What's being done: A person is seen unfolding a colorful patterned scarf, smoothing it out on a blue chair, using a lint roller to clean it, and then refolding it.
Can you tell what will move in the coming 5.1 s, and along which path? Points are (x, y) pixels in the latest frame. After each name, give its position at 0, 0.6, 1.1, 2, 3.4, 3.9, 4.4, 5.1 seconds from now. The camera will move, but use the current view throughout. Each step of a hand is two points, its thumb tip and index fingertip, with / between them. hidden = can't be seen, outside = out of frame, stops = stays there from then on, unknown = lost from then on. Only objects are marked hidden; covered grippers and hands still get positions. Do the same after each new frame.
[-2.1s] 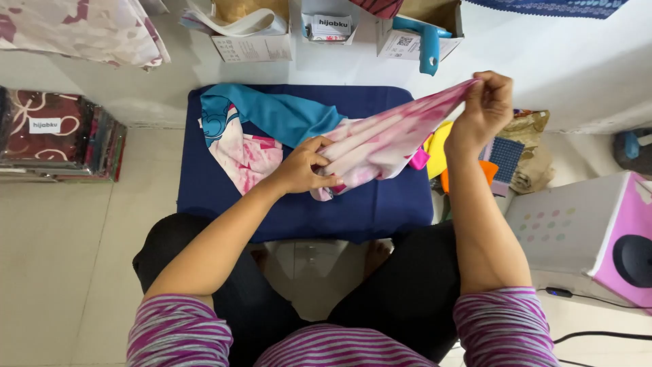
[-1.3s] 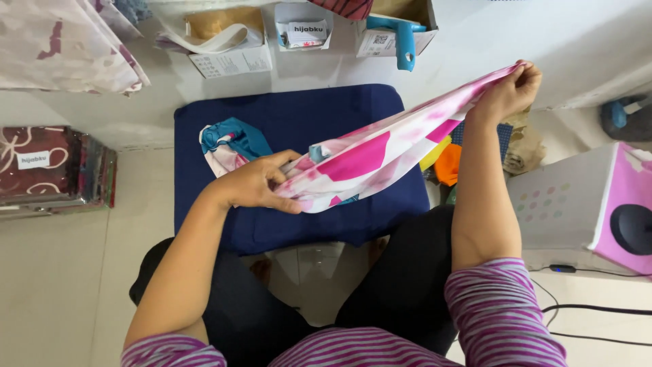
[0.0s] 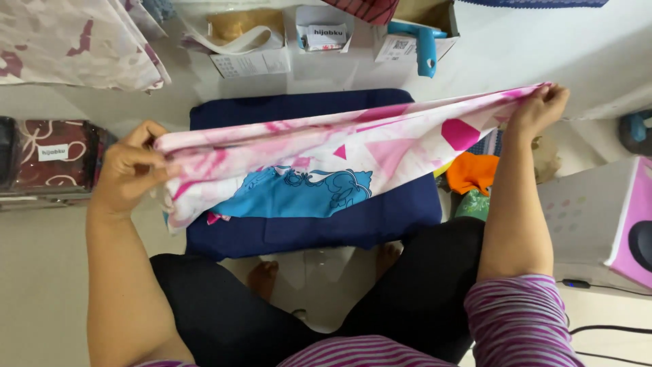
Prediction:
pink, white and teal patterned scarf: (326, 158) (325, 154) (305, 167) (300, 175) (336, 156) (343, 156) (351, 157) (340, 157)
left hand: (178, 168)/(171, 178) (174, 116)/(165, 103) (256, 127)/(260, 125) (289, 147)/(281, 141) (195, 117)/(200, 114) (376, 173)/(378, 150) (357, 187)/(343, 187) (236, 106)/(234, 102)
right hand: (551, 89)/(544, 95) (566, 94)/(559, 97) (384, 116)/(393, 115) (315, 141)/(309, 137) (455, 94)/(457, 104) (452, 93)/(448, 101) (456, 89)/(451, 96) (468, 95)/(464, 102)

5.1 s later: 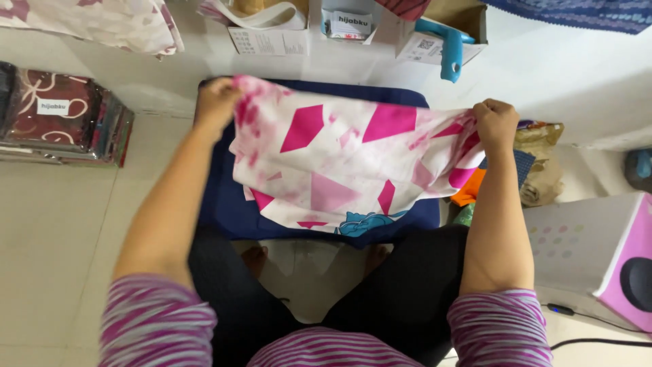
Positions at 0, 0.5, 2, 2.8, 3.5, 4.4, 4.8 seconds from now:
pink, white and teal patterned scarf: (341, 158) (348, 163) (352, 171) (317, 150) (301, 176) (231, 149) (195, 143)
left hand: (242, 92)/(241, 87) (281, 100)/(279, 94) (263, 142)/(262, 135) (144, 80)/(138, 66) (143, 90)/(146, 90) outside/(3, 81) outside
right hand: (480, 113)/(476, 121) (478, 120)/(474, 127) (464, 120)/(461, 126) (441, 116)/(440, 120) (383, 123)/(381, 125) (485, 171)/(485, 127) (465, 133)/(452, 110)

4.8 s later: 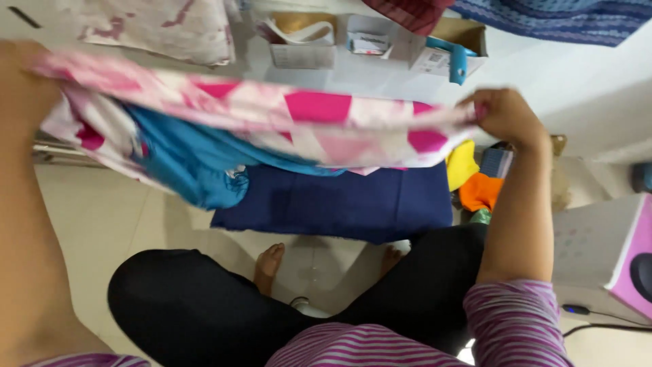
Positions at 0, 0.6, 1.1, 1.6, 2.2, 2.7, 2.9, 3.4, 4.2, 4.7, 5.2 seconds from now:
pink, white and teal patterned scarf: (244, 127) (236, 163) (343, 229) (354, 229) (353, 222) (338, 196) (329, 167) (322, 174) stops
left hand: (64, 67)/(59, 49) (226, 221)/(289, 244) (367, 283)/(362, 278) (300, 222)/(296, 208) (266, 206)/(263, 194) (48, 85)/(120, 89) (113, 17)/(105, 8) (222, 95)/(221, 91) (246, 120)/(243, 117) (234, 114)/(232, 110) (224, 114)/(221, 110)

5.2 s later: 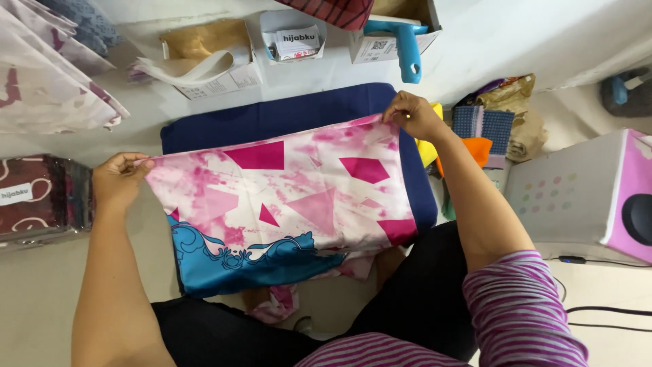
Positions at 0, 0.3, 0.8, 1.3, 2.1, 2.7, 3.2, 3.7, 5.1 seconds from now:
pink, white and teal patterned scarf: (285, 206) (286, 206) (285, 203) (284, 203) (285, 202) (288, 202) (338, 324) (313, 350) (299, 200)
left hand: (153, 162)/(147, 158) (155, 159)/(150, 156) (165, 159)/(162, 154) (165, 161)/(163, 157) (165, 163)/(162, 158) (143, 163)/(140, 161) outside outside (275, 137)/(267, 120)
right hand: (395, 117)/(383, 121) (391, 119)/(375, 120) (377, 117)/(376, 109) (378, 121)/(367, 110) (378, 124)/(375, 124) (407, 106)/(397, 102) outside outside (302, 141)/(301, 119)

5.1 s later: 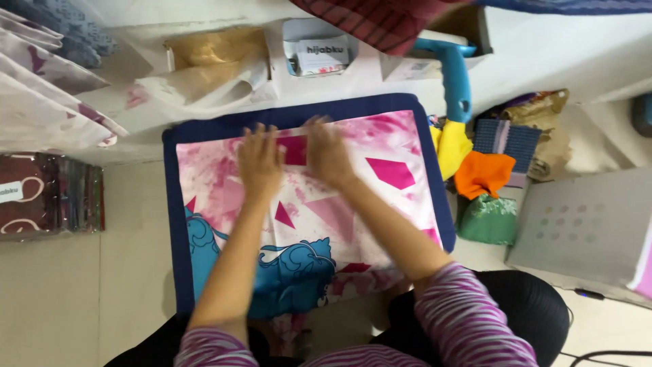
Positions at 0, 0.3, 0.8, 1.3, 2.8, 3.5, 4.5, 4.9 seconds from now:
blue-handled lint roller: (452, 67) (452, 67) (452, 67) (452, 67) (541, 47) (259, 218) (239, 200) (404, 157)
left hand: (281, 144)/(274, 125) (288, 152)/(278, 130) (279, 149)/(271, 126) (201, 168)/(175, 158) (172, 231)/(164, 201) (221, 256)/(205, 207) (209, 251)/(204, 207) (207, 256)/(201, 210)
right hand: (310, 149)/(311, 125) (350, 144)/(352, 120) (310, 185)/(310, 157) (314, 175)/(314, 148) (550, 115)/(568, 75) (282, 209)/(265, 212) (269, 187)/(244, 195) (438, 155)/(418, 152)

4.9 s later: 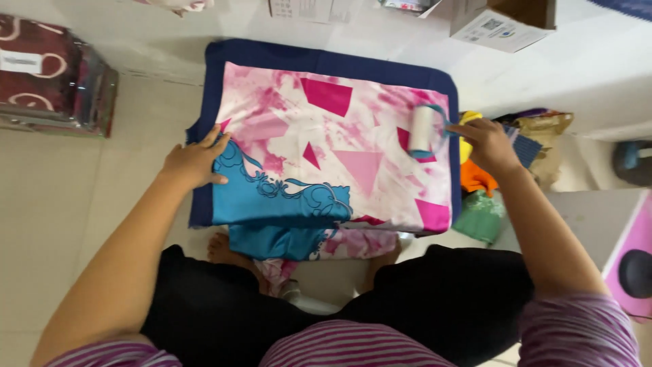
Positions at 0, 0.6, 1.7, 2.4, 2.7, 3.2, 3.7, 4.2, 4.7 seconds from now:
blue-handled lint roller: (434, 131) (290, 89) (325, 182) (461, 184) (548, 43) (521, 35) hidden hidden hidden
left hand: (225, 182)/(227, 137) (237, 125)/(232, 98) (276, 173)/(277, 143) (259, 172)/(264, 145) (249, 166)/(253, 142) (233, 146)/(234, 132) (211, 250)/(214, 228) (224, 237)/(218, 229) (225, 234)/(209, 230)
right hand: (464, 136)/(448, 129) (319, 100)/(297, 87) (362, 185)/(341, 180) (502, 194)/(482, 187) (585, 92)/(589, 59) (580, 31)/(566, 22) (455, 234)/(449, 230) (439, 240)/(436, 236) (434, 238)/(433, 234)

